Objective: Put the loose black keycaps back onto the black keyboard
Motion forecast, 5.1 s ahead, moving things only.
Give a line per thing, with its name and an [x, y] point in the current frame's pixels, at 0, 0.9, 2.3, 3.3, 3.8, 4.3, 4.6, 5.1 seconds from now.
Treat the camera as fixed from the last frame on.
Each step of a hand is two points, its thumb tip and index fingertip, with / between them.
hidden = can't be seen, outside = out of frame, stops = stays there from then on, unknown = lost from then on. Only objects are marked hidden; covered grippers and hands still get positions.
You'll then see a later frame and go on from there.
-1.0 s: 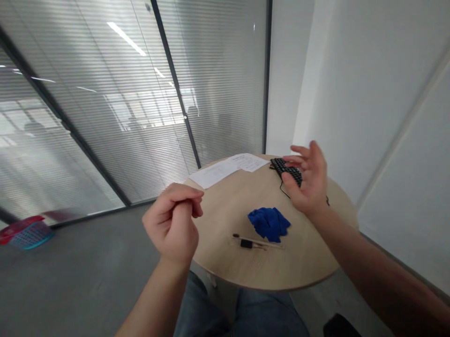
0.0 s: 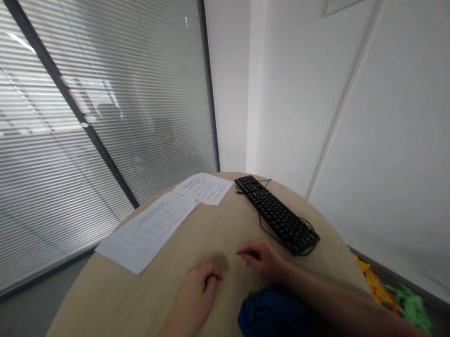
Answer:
left hand: [212, 279]/[221, 285] [200, 255]/[202, 255] [96, 281]/[73, 283] [104, 292]/[89, 290] [105, 291]/[91, 286] [141, 252]/[132, 252] [190, 251]/[183, 249] [197, 261]/[191, 257]
right hand: [243, 257]/[236, 257] [243, 251]/[234, 247] [303, 196]/[301, 186] [304, 207]/[308, 205] [304, 207]/[308, 203] [301, 200]/[298, 190] [259, 254]/[244, 243] [258, 320]/[252, 302]

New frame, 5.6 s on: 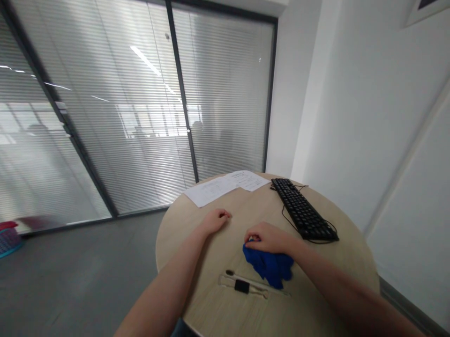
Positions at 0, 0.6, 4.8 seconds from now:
crumpled blue cloth: [269, 263] [261, 245] [257, 245]
left hand: [232, 217]/[229, 215] [232, 215]/[229, 215] [172, 221]/[167, 227]
right hand: [247, 247]/[246, 245] [254, 218]/[254, 218] [350, 230]/[350, 226]

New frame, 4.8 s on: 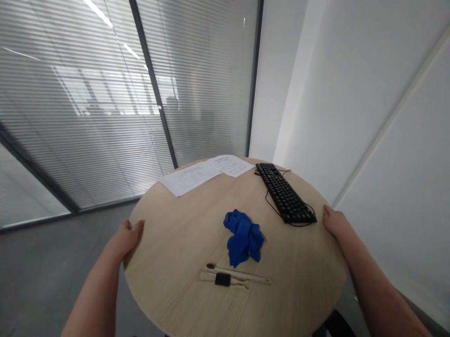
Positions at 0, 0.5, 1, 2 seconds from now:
left hand: [142, 219]/[136, 226] [139, 225]/[136, 227] [166, 198]/[158, 194] [234, 212]/[230, 210]
right hand: [325, 210]/[324, 207] [324, 211]/[323, 208] [321, 200]/[320, 193] [236, 210]/[235, 209]

